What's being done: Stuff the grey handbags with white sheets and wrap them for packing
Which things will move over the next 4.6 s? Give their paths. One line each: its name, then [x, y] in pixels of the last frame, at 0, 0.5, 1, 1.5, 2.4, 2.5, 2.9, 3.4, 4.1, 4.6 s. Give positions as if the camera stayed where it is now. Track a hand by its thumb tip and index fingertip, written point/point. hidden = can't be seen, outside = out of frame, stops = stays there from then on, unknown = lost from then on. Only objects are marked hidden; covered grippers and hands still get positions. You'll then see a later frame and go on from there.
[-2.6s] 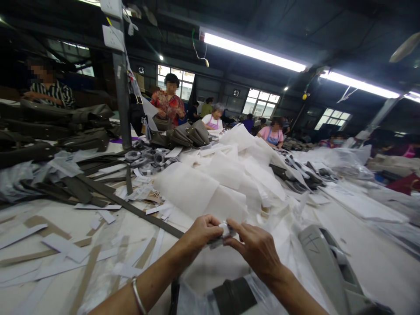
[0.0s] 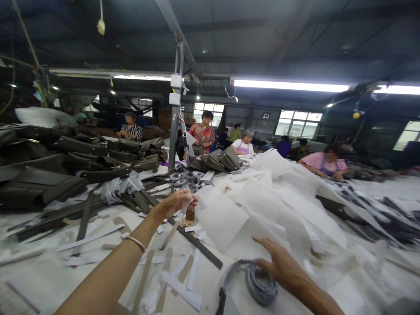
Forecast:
brown hang tag with string: [190, 210] [229, 254] [259, 280] [276, 283] [274, 270] [287, 276] [279, 302] [265, 303] [245, 276] [251, 286]
left hand: [194, 198]/[192, 199] [224, 235]/[221, 233] [243, 241]/[242, 237] [247, 239]/[244, 241] [243, 244]/[241, 245] [246, 244]/[244, 245] [285, 290]/[286, 275] [271, 293]/[270, 285] [245, 263]/[238, 261] [251, 273]/[246, 268]
right hand: [261, 261]/[252, 239] [255, 250]/[241, 256] [257, 262]/[247, 252] [275, 261]/[271, 267] [293, 268]/[277, 255] [297, 276]/[277, 250] [291, 291]/[267, 256] [281, 270]/[266, 257] [253, 268]/[253, 275] [249, 255]/[254, 268]

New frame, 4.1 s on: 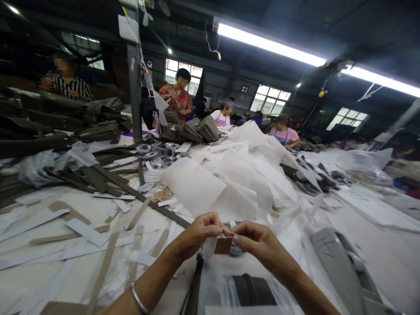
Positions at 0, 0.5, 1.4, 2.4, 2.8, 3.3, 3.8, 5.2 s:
grey handbag: [244, 293] [244, 293] [244, 293] [235, 304] [233, 300] [236, 299] [235, 296] [234, 294]
brown hang tag with string: [223, 245] [229, 255] [230, 244] [249, 280] [231, 263] [227, 265] [229, 267] hidden
left hand: [224, 233]/[216, 231] [230, 242]/[225, 237] [236, 256]/[240, 261] [199, 240]/[199, 247] [206, 241]/[211, 238] [201, 241]/[203, 245] [205, 234]/[205, 234] [207, 226]/[207, 228]
right hand: [232, 237]/[231, 242] [229, 227]/[232, 237] [230, 233]/[226, 221] [223, 259]/[212, 254] [211, 252]/[213, 256] [211, 243]/[215, 254] [218, 259]/[213, 239] [210, 229]/[209, 226]

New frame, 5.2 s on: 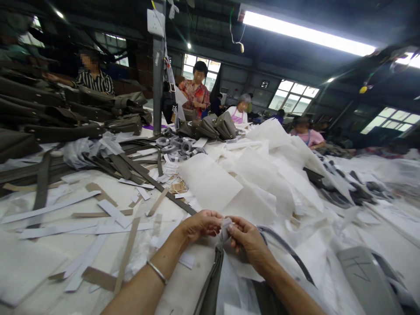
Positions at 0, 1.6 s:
left hand: [225, 224]/[223, 225] [210, 215]/[211, 220]
right hand: [227, 226]/[225, 223] [221, 238]/[218, 234]

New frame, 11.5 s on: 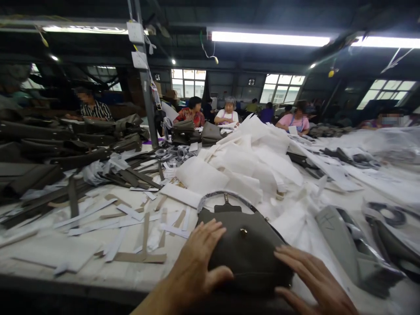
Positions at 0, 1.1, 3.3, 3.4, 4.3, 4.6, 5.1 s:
grey handbag: [244, 249] [233, 238] hidden [232, 239] [232, 253] [228, 252] [233, 256]
white wrapping sheet: [200, 178] [200, 178] [206, 154] [226, 156] [223, 224] [223, 219] [224, 223]
left hand: [226, 267]/[225, 230] [218, 256]/[227, 240] unknown
right hand: [283, 287]/[276, 252] [258, 263]/[240, 248] [228, 159]/[224, 158] [244, 154]/[239, 153] [242, 209]/[227, 195] [231, 273]/[221, 237] [250, 241]/[240, 243]

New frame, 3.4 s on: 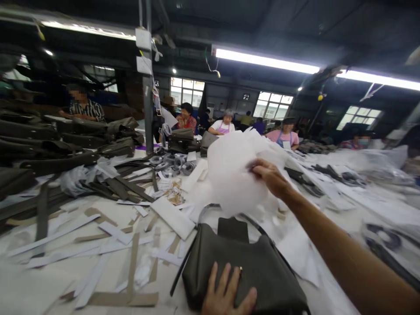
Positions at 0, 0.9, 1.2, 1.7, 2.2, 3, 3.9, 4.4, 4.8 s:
grey handbag: [238, 270] [242, 293] [238, 291] [241, 295] [241, 295] [239, 285] [238, 272] [235, 274] [238, 279]
white wrapping sheet: [238, 173] [233, 255] [233, 248] [232, 252] [239, 265] [239, 263] [241, 254] [237, 262] [238, 273]
left hand: [236, 299]/[256, 292] [237, 287]/[240, 308] [236, 290]/[244, 288] [240, 308]/[245, 293] outside [238, 288]/[247, 292] [234, 278]/[238, 281] unknown
right hand: [253, 170]/[247, 169] [249, 232]/[231, 214] outside/[228, 269] [260, 274]/[248, 275] [259, 302]/[234, 280] [247, 278]/[246, 284] [247, 285]/[241, 280] [237, 235]/[233, 240] [236, 241]/[236, 249]

